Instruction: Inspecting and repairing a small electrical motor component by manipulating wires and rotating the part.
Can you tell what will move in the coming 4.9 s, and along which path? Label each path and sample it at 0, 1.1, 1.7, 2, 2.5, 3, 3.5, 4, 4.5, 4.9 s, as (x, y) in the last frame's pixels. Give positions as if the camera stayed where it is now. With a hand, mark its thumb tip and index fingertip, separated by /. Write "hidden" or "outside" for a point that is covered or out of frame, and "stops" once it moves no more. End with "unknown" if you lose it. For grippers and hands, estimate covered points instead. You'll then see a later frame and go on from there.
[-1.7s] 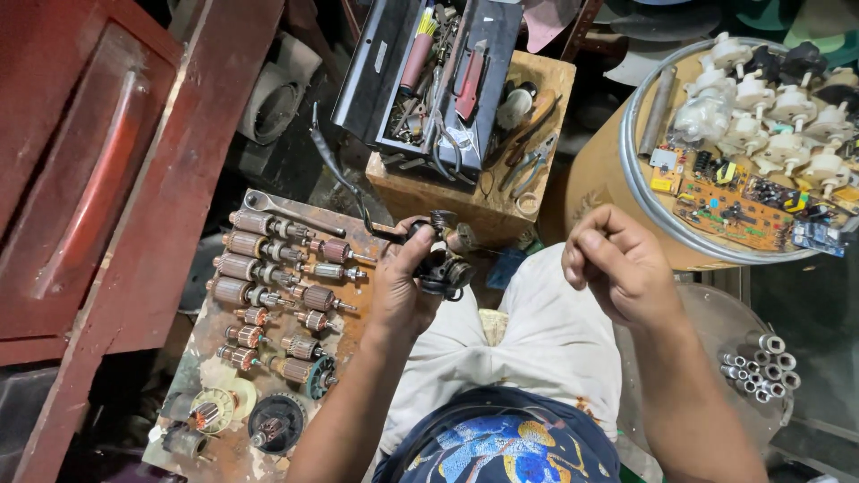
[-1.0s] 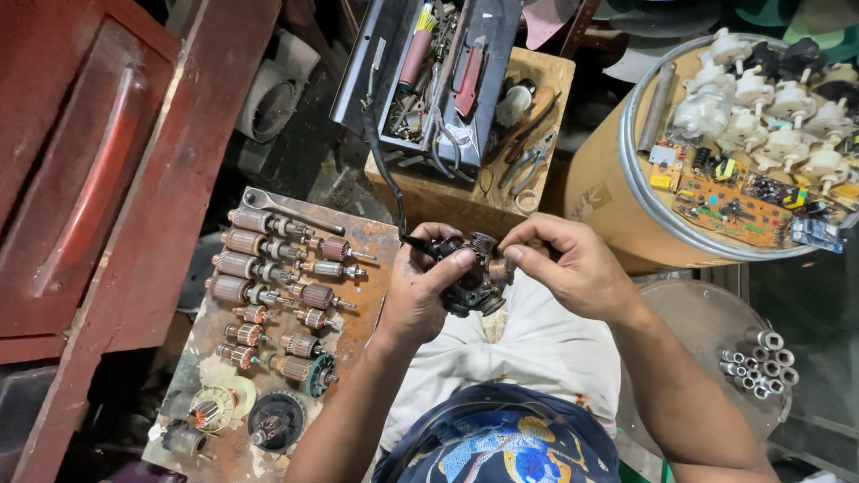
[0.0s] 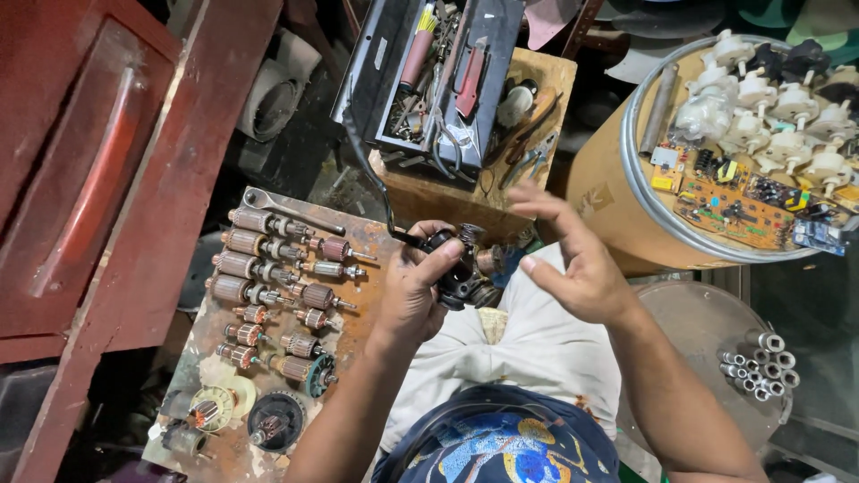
black motor stator with copper windings and cable: (463, 268) (473, 272) (472, 276) (453, 257) (475, 277) (462, 264) (447, 255) (443, 252) (442, 251) (452, 256)
left hand: (456, 243)/(447, 229) (476, 255)/(452, 236) (474, 256)/(453, 237) (454, 237)/(432, 227) (481, 263)/(458, 242) (456, 241)/(439, 228) (450, 232)/(428, 221) (438, 230)/(416, 222) (441, 230)/(418, 222) (452, 240)/(422, 224)
right hand: (522, 257)/(512, 210) (576, 207)/(563, 209) (540, 217)/(529, 218) (548, 287)/(540, 289) (550, 213)/(536, 213) (522, 256)/(512, 254) (534, 282)/(521, 285) (585, 227)/(584, 214) (545, 238)/(549, 232) (501, 268)/(498, 232)

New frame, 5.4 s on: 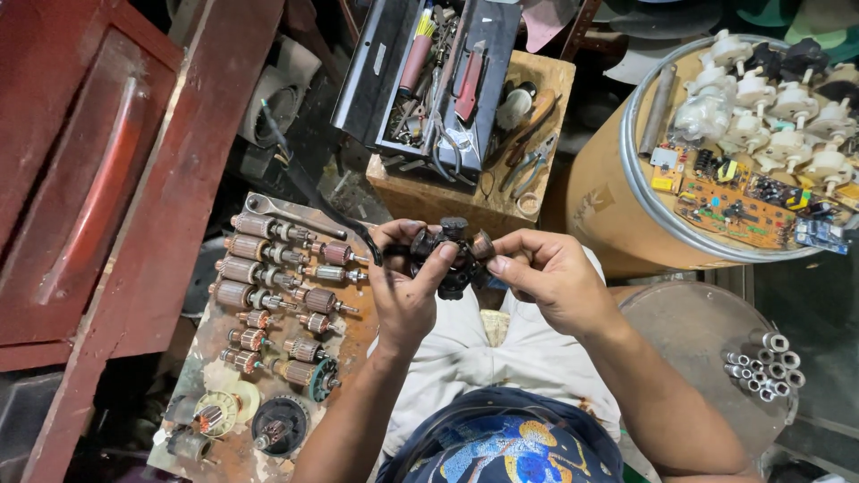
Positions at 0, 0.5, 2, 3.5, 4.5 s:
left hand: (451, 245)/(415, 229) (453, 248)/(413, 232) (472, 243)/(441, 235) (435, 223)/(422, 220) (452, 232)/(426, 223)
right hand: (494, 266)/(487, 252) (495, 261)/(491, 255) (478, 231)/(480, 225) (535, 277)/(533, 281) (527, 261)/(544, 253)

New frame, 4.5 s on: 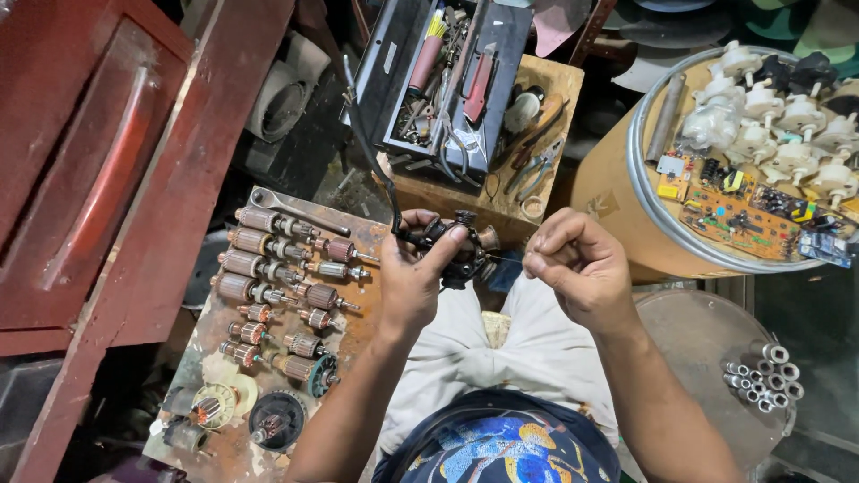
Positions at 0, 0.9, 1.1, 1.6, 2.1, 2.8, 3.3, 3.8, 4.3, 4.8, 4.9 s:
black motor stator with copper windings and cable: (452, 251) (462, 266) (468, 267) (462, 264) (455, 253) (450, 252) (450, 253) (467, 264) (453, 264) (449, 249) (444, 246)
left hand: (460, 231)/(434, 221) (459, 241)/(448, 227) (472, 250)/(452, 232) (458, 239)/(447, 226) (454, 229)/(436, 220) (456, 233)/(431, 221) (449, 233)/(426, 219) (469, 245)/(445, 229) (450, 238)/(446, 224) (454, 228)/(431, 217) (437, 225)/(418, 218)
right hand: (534, 261)/(551, 253) (511, 251)/(504, 251) (526, 241)/(519, 240) (522, 242)/(514, 246) (530, 280)/(528, 284) (561, 238)/(571, 203) (504, 262)/(499, 259) (540, 245)/(535, 246) (588, 213)/(574, 216) (592, 279)/(583, 286) (568, 282)/(561, 287)

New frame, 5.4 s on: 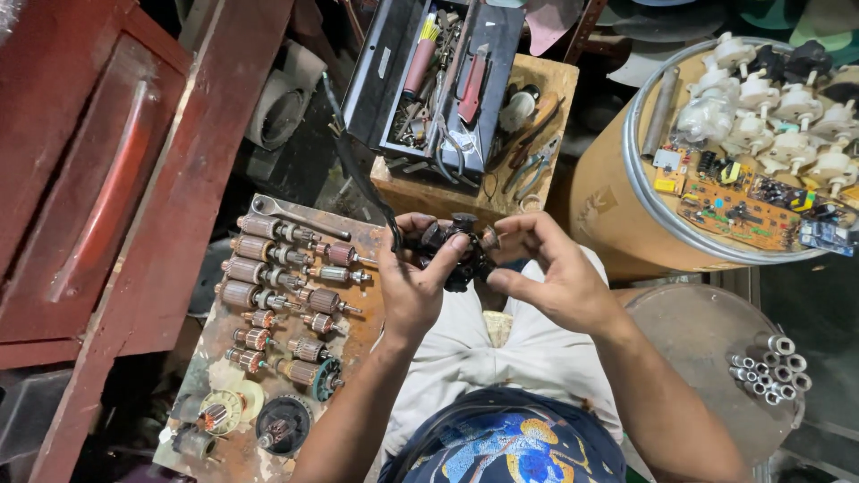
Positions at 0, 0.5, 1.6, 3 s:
black motor stator with copper windings and cable: (455, 252) (455, 252) (464, 274) (455, 263)
left hand: (462, 240)/(428, 225) (464, 239)/(429, 225) (470, 252)/(453, 234) (453, 235)/(440, 225)
right hand: (490, 282)/(499, 221) (503, 259)/(500, 256) (520, 219)/(510, 212) (510, 252)/(502, 243)

